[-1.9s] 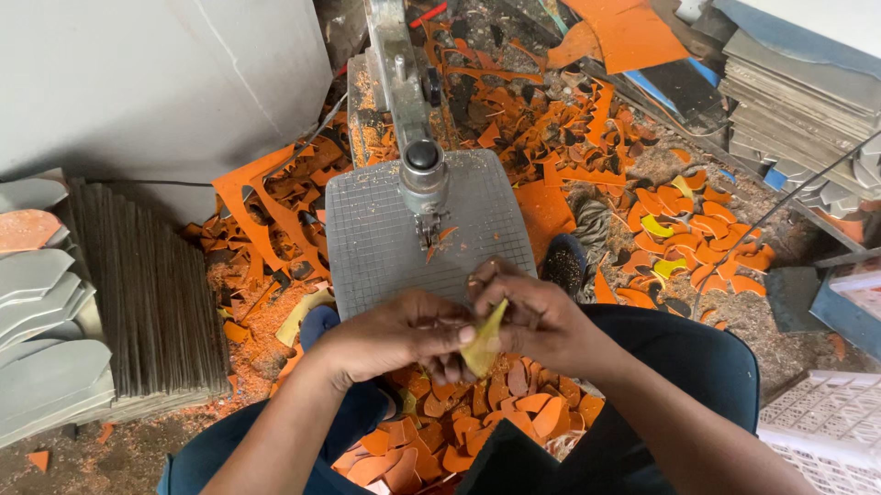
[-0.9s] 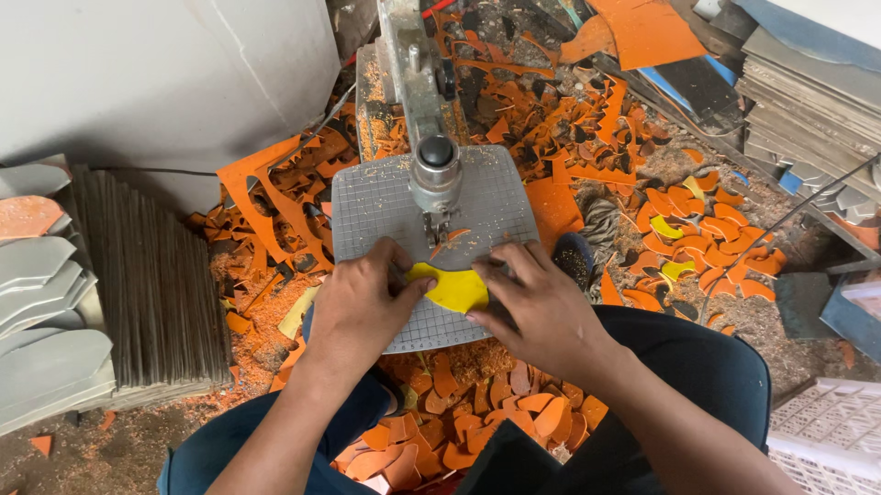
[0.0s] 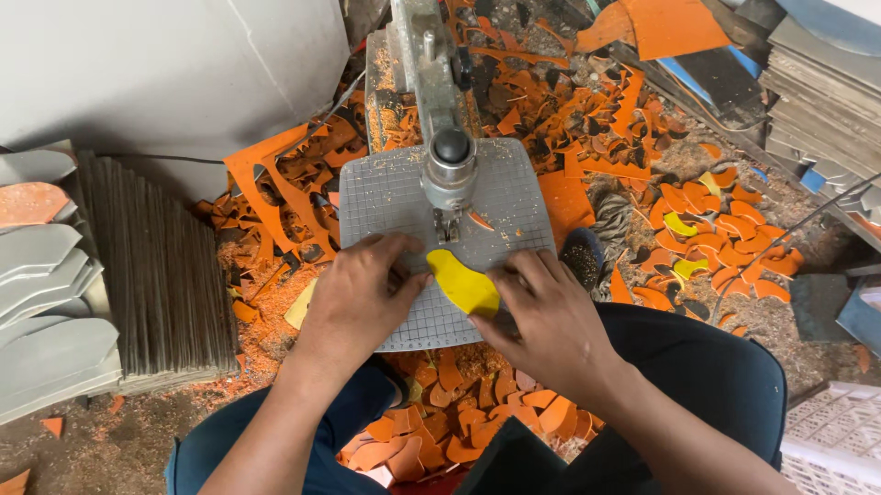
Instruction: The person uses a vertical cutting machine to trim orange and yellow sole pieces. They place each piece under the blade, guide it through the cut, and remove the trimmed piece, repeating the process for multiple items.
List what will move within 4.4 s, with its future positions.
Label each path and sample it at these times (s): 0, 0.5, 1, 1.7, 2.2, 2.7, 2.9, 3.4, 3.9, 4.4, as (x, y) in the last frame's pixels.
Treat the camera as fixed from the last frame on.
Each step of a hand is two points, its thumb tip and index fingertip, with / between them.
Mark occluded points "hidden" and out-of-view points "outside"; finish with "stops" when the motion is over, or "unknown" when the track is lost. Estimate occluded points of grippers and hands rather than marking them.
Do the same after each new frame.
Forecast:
yellow curved sole piece: (464, 285) (468, 270) (466, 266) (466, 265) (461, 263) (457, 261) (455, 260) (452, 257) (449, 253) (447, 251)
left hand: (422, 280)/(416, 249) (437, 270)/(434, 252) (438, 269)/(432, 246) (441, 273)/(432, 243) (451, 283)/(428, 238) (446, 279)/(426, 228) (445, 278)/(426, 224) (452, 285)/(423, 220) (449, 281)/(426, 213) (444, 273)/(428, 207)
right hand: (476, 321)/(493, 275) (486, 300)/(495, 259) (483, 297)/(495, 258) (479, 296)/(495, 261) (465, 299)/(490, 270) (458, 298)/(485, 271) (454, 299)/(484, 271) (447, 297)/(481, 269) (443, 291)/(481, 265) (439, 290)/(477, 263)

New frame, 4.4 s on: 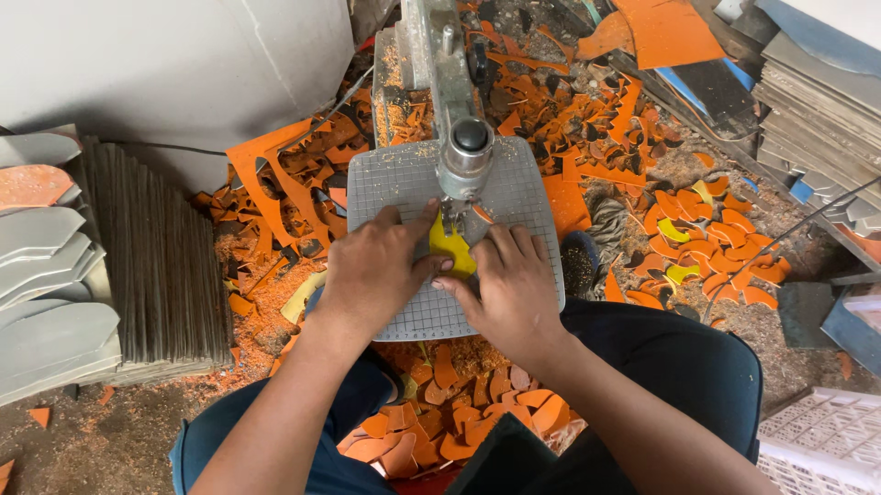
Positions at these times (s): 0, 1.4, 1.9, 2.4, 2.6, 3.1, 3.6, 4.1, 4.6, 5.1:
yellow curved sole piece: (450, 246) (447, 244) (444, 241) (441, 237) (440, 235) (437, 232) (435, 230) (436, 225) (434, 221) (434, 216)
left hand: (447, 268)/(433, 203) (451, 282)/(434, 221) (445, 281)/(435, 218) (444, 277)/(436, 220) (439, 274)/(437, 214) (432, 266)/(432, 217) (432, 261)/(430, 214) (431, 256)/(431, 209) (430, 252)/(431, 203) (428, 248)/(430, 201)
right hand: (441, 285)/(480, 259) (465, 274)/(476, 211) (462, 272)/(472, 219) (455, 269)/(473, 221) (455, 269)/(475, 218) (454, 265)/(476, 214) (484, 238)/(481, 216) (490, 236)/(477, 209) (484, 234)/(476, 205) (485, 231)/(478, 206)

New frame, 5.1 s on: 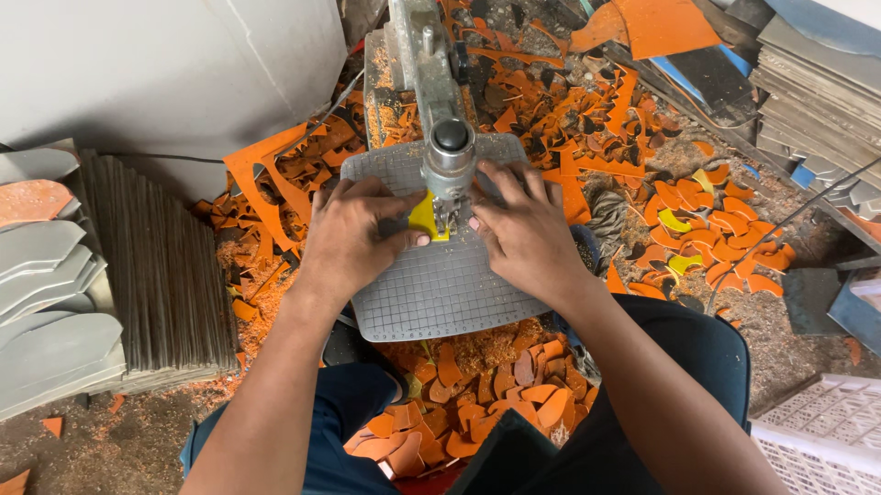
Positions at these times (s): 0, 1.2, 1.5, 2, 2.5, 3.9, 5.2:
yellow curved sole piece: (427, 216) (458, 181) (475, 204) (628, 223) (766, 240) stops
orange curved sole piece: hidden hidden hidden hidden hidden (476, 305) (465, 277)
left hand: (423, 248)/(424, 200) (402, 200)/(417, 179) (364, 203)/(365, 162) (385, 222)/(386, 207) (408, 239)/(388, 233) (449, 283)/(438, 292) (438, 295)/(436, 268)
right hand: (481, 229)/(473, 204) (489, 209)/(474, 177) (510, 219)/(491, 208) (605, 285)/(611, 286) (469, 350)/(478, 344) (483, 330)/(483, 303) (490, 303)/(492, 267)

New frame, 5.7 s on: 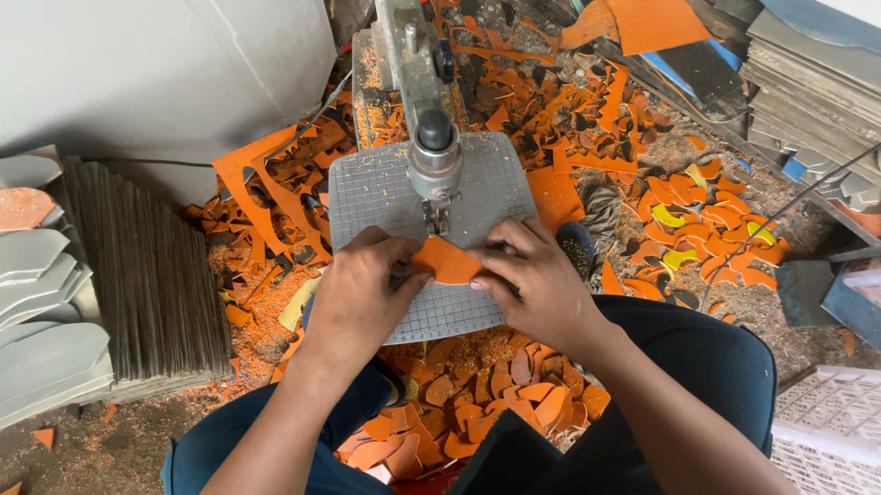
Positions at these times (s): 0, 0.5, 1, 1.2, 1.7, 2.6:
left hand: (425, 281)/(418, 250) (426, 275)/(423, 246) (424, 272)/(420, 247) (420, 269)/(422, 238) (415, 265)/(419, 240) (409, 253)/(416, 222)
right hand: (476, 285)/(467, 256) (476, 282)/(470, 252) (473, 282)/(476, 259) (470, 282)/(476, 260) (462, 280)/(473, 258) (452, 276)/(466, 261)

